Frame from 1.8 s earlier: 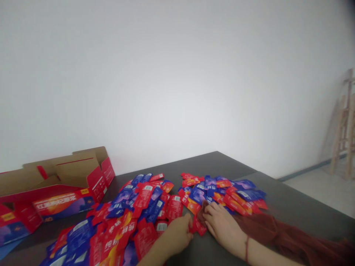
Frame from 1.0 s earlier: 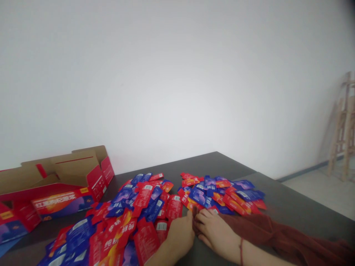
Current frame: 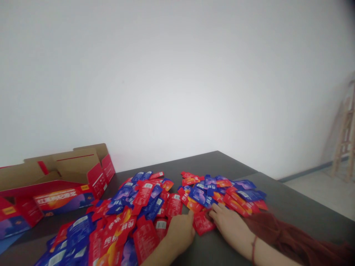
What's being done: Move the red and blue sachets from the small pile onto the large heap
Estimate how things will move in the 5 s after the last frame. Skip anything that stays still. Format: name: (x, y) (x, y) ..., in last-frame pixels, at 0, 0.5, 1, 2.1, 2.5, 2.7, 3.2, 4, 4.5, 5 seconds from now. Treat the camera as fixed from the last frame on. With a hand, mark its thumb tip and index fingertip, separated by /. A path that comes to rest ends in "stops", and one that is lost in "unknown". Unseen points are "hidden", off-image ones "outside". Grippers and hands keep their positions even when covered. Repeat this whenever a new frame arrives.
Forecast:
brown cloth: (279, 234) (278, 234) (272, 234) (272, 233) (273, 233) (271, 234) (268, 230) (276, 234) (274, 233) (275, 236)
red sachet: (204, 222) (204, 221) (198, 223) (199, 225) (199, 218) (204, 213) (207, 213) (213, 243) (197, 236) (194, 237)
left hand: (191, 227)/(192, 220) (191, 226)/(192, 220) (191, 226)/(193, 219) (192, 226)/(194, 219) (187, 225)/(193, 218) (187, 221)/(193, 222) (198, 223)/(199, 212) (205, 247)/(213, 223) (188, 250)/(188, 232) (186, 244)/(188, 224)
right hand: (214, 217)/(210, 221) (216, 222)/(216, 230) (205, 225)/(202, 228) (203, 226)/(200, 228) (207, 222)/(205, 226) (200, 227)/(196, 228) (209, 244)/(201, 254) (212, 217)/(206, 222) (216, 231)/(209, 234) (206, 243)/(206, 249)

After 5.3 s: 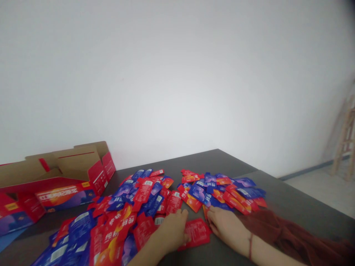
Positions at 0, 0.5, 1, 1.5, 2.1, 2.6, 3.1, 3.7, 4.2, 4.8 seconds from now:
brown cloth: (276, 231) (275, 233) (271, 236) (268, 242) (263, 242) (261, 238) (265, 236) (267, 237) (269, 234) (272, 233)
red sachet: (195, 233) (194, 233) (189, 237) (192, 230) (196, 227) (195, 216) (191, 219) (191, 218) (190, 220) (203, 246)
left hand: (185, 240)/(186, 223) (184, 240)/(186, 223) (178, 249)/(185, 227) (177, 232)/(186, 228) (180, 235)/(183, 228) (180, 227)/(180, 231) (181, 226)/(180, 229) (180, 225)/(179, 230) (178, 223)/(178, 226) (206, 245)/(203, 238)
right hand: (212, 222)/(210, 225) (208, 223)/(205, 223) (195, 241)/(183, 244) (188, 257)/(176, 253) (184, 263)/(174, 264) (190, 252)/(177, 242) (198, 244)/(186, 242) (196, 248)/(191, 256) (202, 245)/(199, 262) (206, 218)/(203, 220)

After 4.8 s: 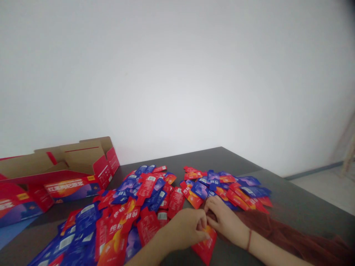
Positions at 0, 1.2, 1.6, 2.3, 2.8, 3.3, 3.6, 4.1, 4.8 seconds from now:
brown cloth: (277, 233) (271, 232) (272, 231) (270, 226) (267, 223) (264, 226) (268, 222) (267, 222) (262, 220)
red sachet: (205, 242) (198, 232) (199, 230) (192, 214) (195, 221) (198, 227) (202, 217) (203, 215) (202, 207)
left hand: (209, 242)/(206, 235) (196, 244)/(196, 217) (196, 246)/(196, 221) (193, 228)/(189, 202) (186, 212)/(193, 199) (191, 218)/(196, 200) (189, 219)/(194, 199) (190, 217)/(191, 209) (200, 213)/(205, 207)
right hand: (209, 215)/(206, 216) (192, 231)/(190, 226) (201, 232)/(198, 240) (199, 221)/(195, 221) (197, 203)/(191, 207) (194, 221)/(187, 225) (202, 205)/(198, 207) (205, 208)/(198, 207) (202, 197)/(195, 199)

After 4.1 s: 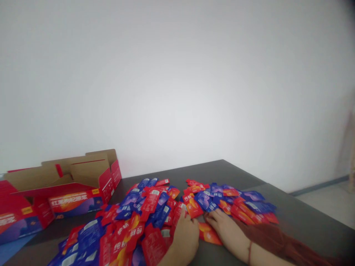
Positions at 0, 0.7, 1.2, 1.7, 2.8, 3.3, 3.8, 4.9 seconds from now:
brown cloth: (276, 241) (270, 238) (271, 239) (269, 238) (273, 239) (271, 242) (269, 244) (272, 245)
red sachet: (209, 233) (207, 223) (180, 214) hidden hidden hidden hidden hidden
red sachet: (193, 207) (193, 207) (193, 207) (193, 197) (217, 236) (205, 232) (208, 224) (197, 233)
left hand: (196, 235)/(195, 227) (206, 230)/(210, 224) (177, 222)/(183, 214) (190, 205)/(187, 198) (199, 238)/(199, 220) (197, 227)/(195, 234) (189, 228)/(193, 234) (189, 229)/(192, 231)
right hand: (211, 225)/(203, 224) (207, 212)/(200, 214) (210, 214)/(203, 218) (210, 214)/(202, 218) (206, 209)/(201, 210) (201, 221)/(197, 223) (196, 242)/(192, 246) (198, 231)/(193, 233)

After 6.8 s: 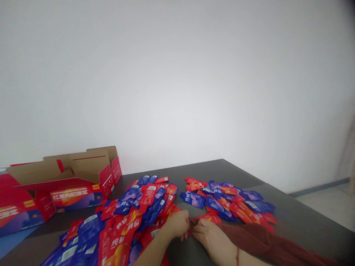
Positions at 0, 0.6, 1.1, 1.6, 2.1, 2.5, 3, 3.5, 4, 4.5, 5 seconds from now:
brown cloth: hidden (272, 239) (276, 239) (273, 241) (268, 243) (273, 237) (276, 239) (282, 242) (278, 243) (271, 245) (266, 242)
red sachet: (206, 221) (199, 227) (203, 226) (205, 222) (205, 220) (201, 223) (206, 225) (198, 209) (195, 225) (198, 220) (191, 227)
left hand: (186, 227)/(190, 227) (187, 228)/(190, 227) (187, 228)/(191, 228) (186, 229)/(190, 227) (186, 226)/(190, 225) (198, 233)/(190, 216) (193, 221)/(191, 211) (186, 215)/(188, 215) (179, 223)/(185, 224) (183, 225)/(189, 220) (183, 225)/(190, 220)

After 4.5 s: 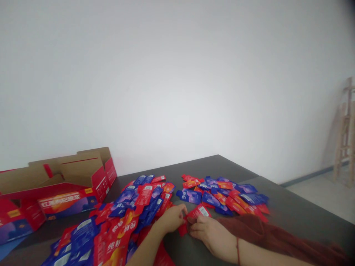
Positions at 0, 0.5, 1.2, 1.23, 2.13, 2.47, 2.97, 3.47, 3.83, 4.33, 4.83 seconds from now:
brown cloth: (265, 235) (261, 233) (264, 235) (266, 234) (243, 226) (247, 226) (261, 229) (259, 231) (248, 225) (247, 221) (264, 231)
red sachet: (195, 216) (189, 224) (198, 233) (200, 233) (191, 225) (195, 223) (197, 223) (196, 222) (198, 223) (208, 221) (177, 222)
left hand: (181, 222)/(187, 217) (181, 223)/(187, 217) (179, 227)/(186, 219) (179, 226)/(186, 219) (186, 224)/(187, 224) (185, 225)/(188, 221) (184, 225)/(187, 217) (183, 225)/(187, 217) (188, 225)/(189, 216) (207, 233)/(205, 215) (173, 215)/(180, 215)
right hand: (193, 237)/(188, 242) (198, 228)/(189, 231) (194, 230)/(191, 232) (196, 230)/(193, 231) (195, 229)/(186, 233) (201, 220)/(193, 223) (204, 218)/(196, 218) (203, 224)/(194, 224) (209, 221)/(198, 218) (214, 214)/(204, 210) (209, 214)/(200, 213)

